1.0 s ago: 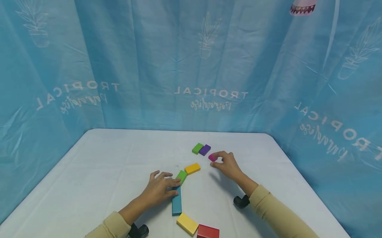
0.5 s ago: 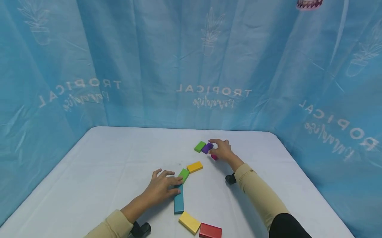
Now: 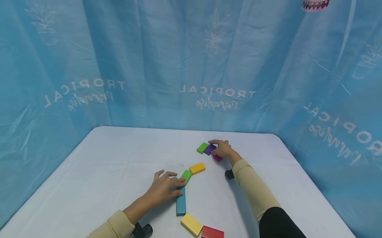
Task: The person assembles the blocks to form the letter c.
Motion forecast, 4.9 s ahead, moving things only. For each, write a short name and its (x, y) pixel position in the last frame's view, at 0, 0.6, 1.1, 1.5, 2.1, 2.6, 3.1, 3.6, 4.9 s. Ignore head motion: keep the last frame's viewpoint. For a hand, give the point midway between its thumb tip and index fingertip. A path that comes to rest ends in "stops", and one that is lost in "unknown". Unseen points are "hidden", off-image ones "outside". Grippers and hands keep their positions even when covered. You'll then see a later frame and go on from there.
purple rectangular block: (209, 149) (210, 151) (213, 147) (216, 152) (216, 164) (215, 166) stops
right hand: (206, 147) (208, 149) (212, 146) (214, 152) (214, 163) (214, 165) (213, 166) (211, 166) (209, 154)

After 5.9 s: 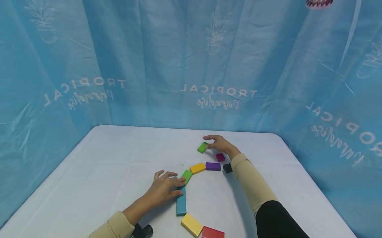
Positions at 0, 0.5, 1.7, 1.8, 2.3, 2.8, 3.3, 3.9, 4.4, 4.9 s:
green rectangular block: (203, 147) (203, 148) (208, 145) (210, 145) (219, 154) (228, 179) (233, 208) (234, 231) (237, 235) (235, 236)
right hand: (201, 143) (201, 145) (207, 144) (209, 145) (219, 154) (228, 179) (233, 207) (234, 229) (235, 233) (234, 235)

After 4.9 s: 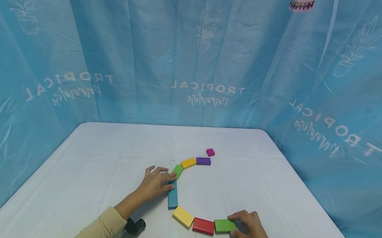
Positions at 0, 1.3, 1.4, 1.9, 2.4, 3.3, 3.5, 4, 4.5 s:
right hand: (223, 225) (223, 214) (221, 218) (220, 223) (223, 200) (209, 152) stops

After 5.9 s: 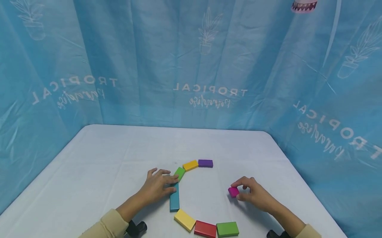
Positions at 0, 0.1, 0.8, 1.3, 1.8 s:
small magenta block: (233, 192) (235, 198) (242, 221) (242, 223) (242, 224)
right hand: (229, 190) (230, 196) (236, 219) stops

